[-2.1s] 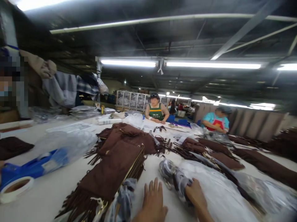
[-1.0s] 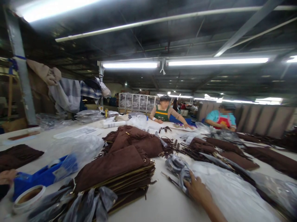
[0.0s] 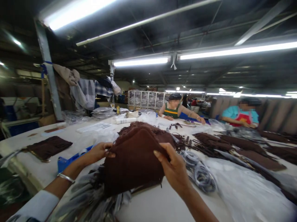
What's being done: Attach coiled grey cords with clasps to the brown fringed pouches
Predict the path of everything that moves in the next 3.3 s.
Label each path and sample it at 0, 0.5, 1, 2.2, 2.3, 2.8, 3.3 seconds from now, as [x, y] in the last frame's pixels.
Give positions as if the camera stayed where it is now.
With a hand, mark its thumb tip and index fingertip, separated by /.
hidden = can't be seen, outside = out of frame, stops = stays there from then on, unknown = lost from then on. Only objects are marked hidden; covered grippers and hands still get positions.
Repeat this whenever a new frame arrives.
brown fringed pouch: [135, 162] outside outside outside outside [181, 219] [181, 215]
left hand: [118, 156]/[118, 151] [168, 205]/[168, 196] outside outside outside outside outside
right hand: [158, 153]/[158, 151] outside/[227, 221] [221, 214]/[214, 207] outside outside outside outside

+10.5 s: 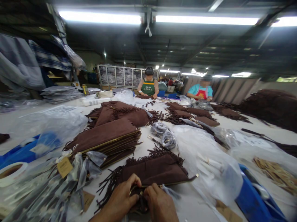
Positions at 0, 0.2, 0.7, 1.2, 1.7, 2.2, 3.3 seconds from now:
left hand: [133, 199]/[139, 188] [134, 200]/[140, 189] [135, 199]/[140, 190] [139, 194]/[141, 191] [139, 192]/[141, 195] [137, 191]/[140, 195] [142, 176]/[143, 182]
right hand: [150, 195]/[146, 197] [152, 198]/[147, 199] [151, 197]/[145, 197] [155, 198]/[147, 199] [151, 197]/[144, 195] [150, 195]/[145, 194] [151, 174]/[148, 174]

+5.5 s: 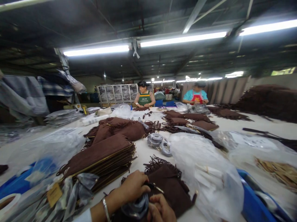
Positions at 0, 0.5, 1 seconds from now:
coiled grey cord with clasps: [136, 204] [138, 207] [142, 211]
left hand: [147, 189]/[147, 186] [143, 189]/[143, 193] [145, 196]/[146, 202]

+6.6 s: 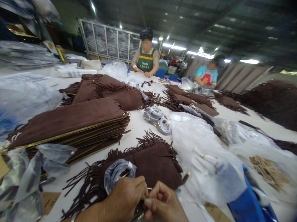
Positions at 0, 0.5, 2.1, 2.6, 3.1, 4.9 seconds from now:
brown fringed pouch: [142, 171] [142, 170] [142, 170] [142, 171] [138, 187] [138, 187]
coiled grey cord with clasps: [120, 176] [120, 176] [120, 175] [120, 176] [120, 184] hidden
left hand: [145, 198]/[146, 201] [145, 195]/[147, 201] [140, 191]/[145, 195] [142, 193]/[145, 196] [118, 177]/[125, 162] [130, 218]/[135, 221]

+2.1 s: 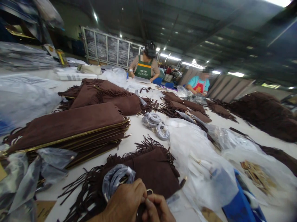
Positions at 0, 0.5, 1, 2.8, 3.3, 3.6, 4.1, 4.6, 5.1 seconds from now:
brown fringed pouch: [142, 175] [141, 177] [138, 192] [138, 192] [139, 196] [139, 199] [137, 188] [135, 186] [138, 190]
coiled grey cord with clasps: [119, 181] [119, 182] [120, 190] hidden outside outside outside outside outside
left hand: [140, 197]/[145, 201] [142, 199]/[145, 202] [118, 182]/[125, 167] outside outside outside outside/[129, 219] [116, 215]/[125, 214] [124, 219]/[129, 220]

